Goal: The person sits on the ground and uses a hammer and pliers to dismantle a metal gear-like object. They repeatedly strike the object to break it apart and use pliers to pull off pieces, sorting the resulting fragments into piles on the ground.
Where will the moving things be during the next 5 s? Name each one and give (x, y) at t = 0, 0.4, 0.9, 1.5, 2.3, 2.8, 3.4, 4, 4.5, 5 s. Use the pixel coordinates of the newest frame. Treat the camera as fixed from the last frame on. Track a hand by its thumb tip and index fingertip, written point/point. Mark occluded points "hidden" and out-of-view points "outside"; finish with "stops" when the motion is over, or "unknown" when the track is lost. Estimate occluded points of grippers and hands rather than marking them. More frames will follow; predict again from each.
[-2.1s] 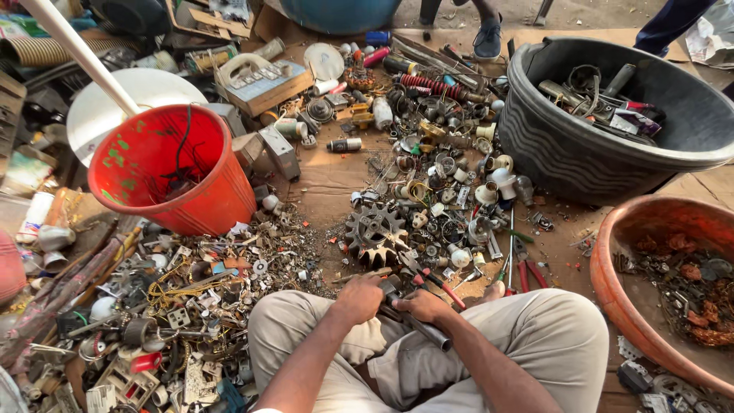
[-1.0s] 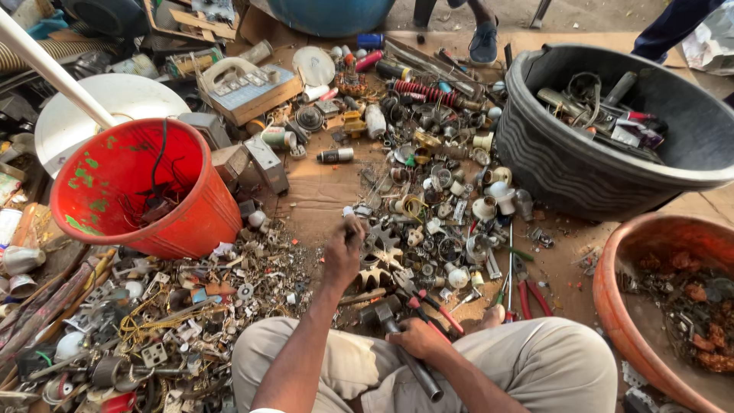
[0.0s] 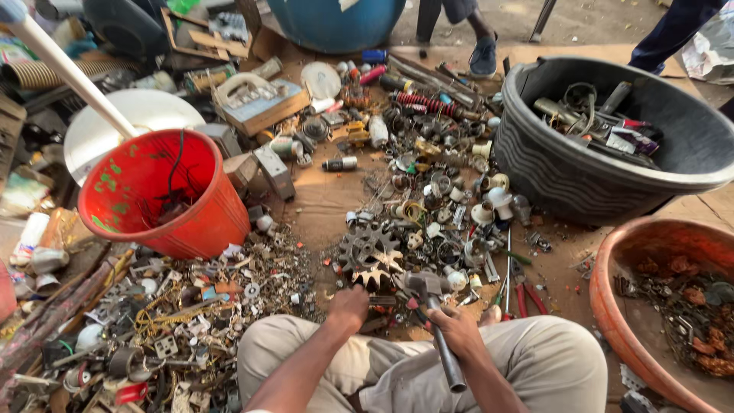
steel hammer with dark handle: (439, 327) (440, 318) (436, 316) (429, 311) (391, 218) (410, 269) (386, 334) stops
metal chisel: (376, 301) (336, 232) (351, 228) (359, 230) (363, 228) (348, 227) (312, 268) (317, 289) (331, 275) (333, 270)
round metal motor housing: (364, 249) (364, 249) (364, 249) (364, 249) hidden hidden (350, 271) (412, 279) (389, 284) (359, 270)
left hand: (360, 300)/(360, 298) (352, 239)/(352, 238) (364, 234)/(361, 231) (364, 235)/(364, 230) (369, 242)/(364, 231) (354, 227)/(354, 228) (315, 262)/(320, 262) (322, 283)/(319, 284) (358, 279)/(354, 275) (342, 266)/(344, 268)
right hand: (431, 311)/(430, 318) (441, 305)/(439, 319) (435, 304)/(432, 317) (423, 307)/(423, 306) (390, 233)/(399, 226) (397, 272)/(399, 272) (383, 347)/(396, 339) (385, 296)/(424, 258) (374, 311)/(405, 260) (380, 315)/(395, 277)

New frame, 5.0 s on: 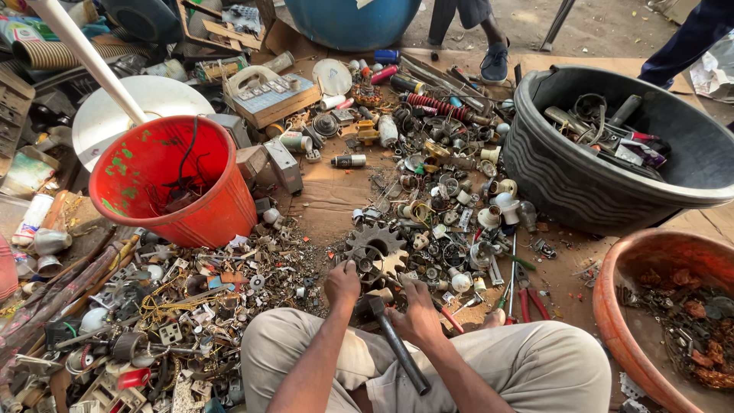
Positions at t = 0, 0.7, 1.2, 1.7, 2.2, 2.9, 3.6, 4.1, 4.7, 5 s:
steel hammer with dark handle: (396, 342) (396, 342) (396, 342) (396, 342) (396, 342) (403, 344) (386, 247) (385, 247) (390, 253) (407, 277)
metal chisel: (341, 265) (337, 260) (337, 250) (349, 246) (361, 243) (363, 244) (370, 255) (370, 256) (368, 253) (370, 246)
left hand: (350, 261)/(351, 263) (335, 272)/(335, 277) (337, 247)/(339, 241) (358, 249)/(357, 242) (370, 250)/(368, 243) (372, 250)/(363, 234) (378, 253)/(376, 244) (376, 253)/(377, 250) (375, 253)/(375, 242) (378, 252)/(374, 243)
right hand: (388, 312)/(404, 275) (401, 307)/(412, 286) (391, 313)/(401, 294) (397, 296)/(409, 290) (401, 295)/(406, 282) (400, 347)/(399, 353) (401, 270)/(404, 234) (407, 270)/(409, 249) (409, 282)/(416, 253) (416, 297)/(430, 275)

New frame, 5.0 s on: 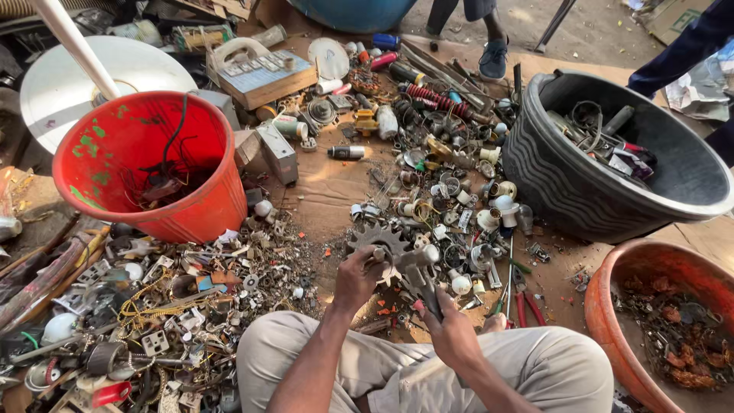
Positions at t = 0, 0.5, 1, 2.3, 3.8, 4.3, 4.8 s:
steel hammer with dark handle: (430, 298) (427, 311) (420, 349) (420, 349) (429, 347) (418, 345) (418, 345)
metal chisel: (376, 256) (367, 249) (375, 258) (352, 247) (382, 324) (382, 324) (396, 337)
left hand: (385, 262)/(380, 252) (382, 254)/(375, 252) (388, 263)/(381, 252) (369, 231)/(369, 251) (381, 257)/(368, 245) (386, 298)/(354, 248) (384, 303)/(358, 242)
right hand: (425, 311)/(437, 287) (417, 319)/(424, 313) (391, 275)/(400, 259) (388, 268)/(391, 242) (411, 337)/(413, 327) (404, 359)/(406, 346) (422, 360)/(423, 359)

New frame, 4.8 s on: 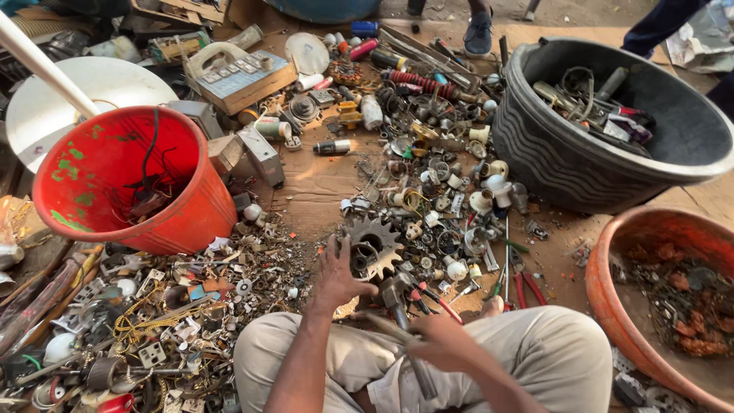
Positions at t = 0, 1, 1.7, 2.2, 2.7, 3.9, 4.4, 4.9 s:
metal chisel: (387, 327) (372, 273) (378, 289) (357, 308) stops
round metal motor housing: (361, 259) (357, 256) (353, 252) (355, 249) (359, 250) (360, 251) (352, 261) (325, 237)
red and black handled pliers: (430, 297) (430, 297) (430, 297) (421, 294) (394, 288) (377, 275) (369, 278) (367, 281)
left hand: (373, 294)/(344, 236) (371, 281)/(346, 237) (354, 276)/(331, 237) (364, 276)/(335, 237) (355, 273)/(347, 228) (352, 262)/(360, 228) (350, 253)/(342, 236) (312, 221)/(327, 233)
right hand: (413, 348)/(415, 347) (381, 286)/(389, 280) (382, 321)/(390, 305) (418, 302)/(434, 306) (411, 307)/(392, 286) (377, 298)/(388, 303) (367, 298)/(374, 304) (370, 313)/(372, 298)

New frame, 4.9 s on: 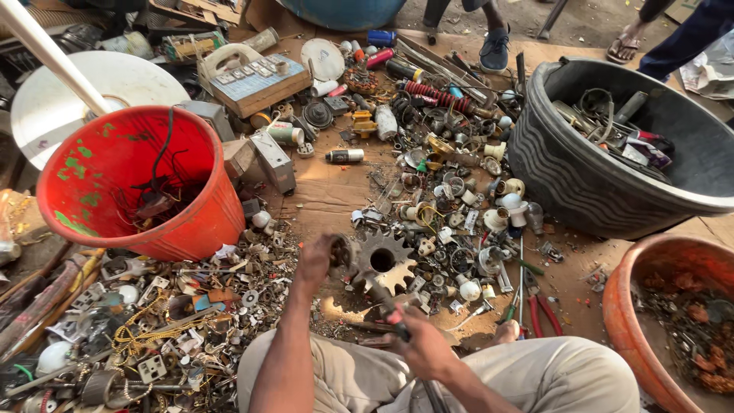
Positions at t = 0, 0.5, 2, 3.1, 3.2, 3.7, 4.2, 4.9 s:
round metal motor housing: (339, 252) (344, 248) (307, 252) (295, 258) (254, 261) (260, 258) (318, 255) (337, 276)
red and black handled pliers: (391, 310) (389, 320) (391, 340) (356, 337) (359, 333) (353, 356) (395, 359) outside
left hand: (327, 234)/(342, 247) (327, 239)/(328, 249) (285, 256)/(304, 257) (311, 269)/(304, 254) (260, 264)/(251, 254) (255, 267)/(280, 256) (286, 261)/(325, 257) (333, 289)/(345, 275)
right hand: (386, 338)/(388, 320) (381, 337)/(386, 316) (396, 346)/(377, 329) (385, 337)/(366, 328) (386, 336)/(369, 323) (347, 337)/(343, 332) (418, 357)/(419, 347) (408, 407)/(387, 377)

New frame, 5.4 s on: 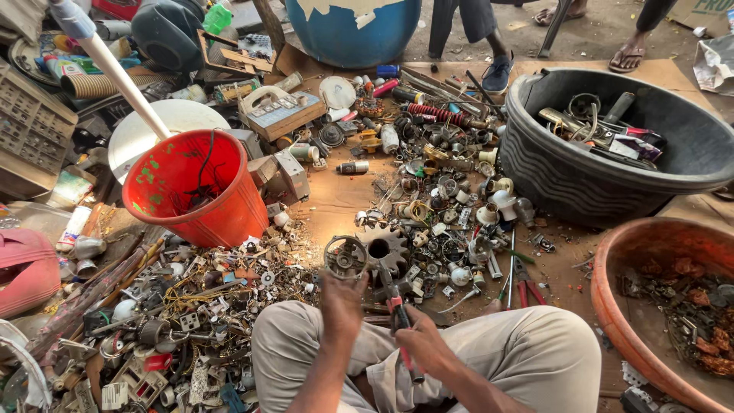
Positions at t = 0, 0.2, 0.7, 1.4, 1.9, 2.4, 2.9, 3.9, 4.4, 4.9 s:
round metal motor housing: (345, 258) (339, 277) (345, 285) (347, 284) (348, 285) (345, 288) (339, 316) (343, 278) (360, 291) (361, 291)
red and black handled pliers: (396, 304) (397, 307) (389, 310) (391, 306) (389, 307) (387, 314) (379, 311) (409, 295) (406, 308) (409, 309)
left hand: (320, 269)/(336, 263) (319, 254)/(333, 255) (326, 269)/(336, 270) (326, 268)/(331, 270) (328, 271)/(334, 272) (325, 273)/(341, 280) (337, 286)/(351, 296) (320, 269)/(334, 273) (336, 270)/(346, 277) (337, 271)/(348, 282)
right hand: (401, 342)/(390, 318) (406, 338)/(399, 318) (394, 343)/(389, 327) (395, 339)/(391, 319) (394, 341)/(394, 326) (394, 348)/(390, 310) (399, 314)/(393, 287) (415, 303)/(414, 293) (404, 289)/(404, 297) (408, 284)/(406, 291)

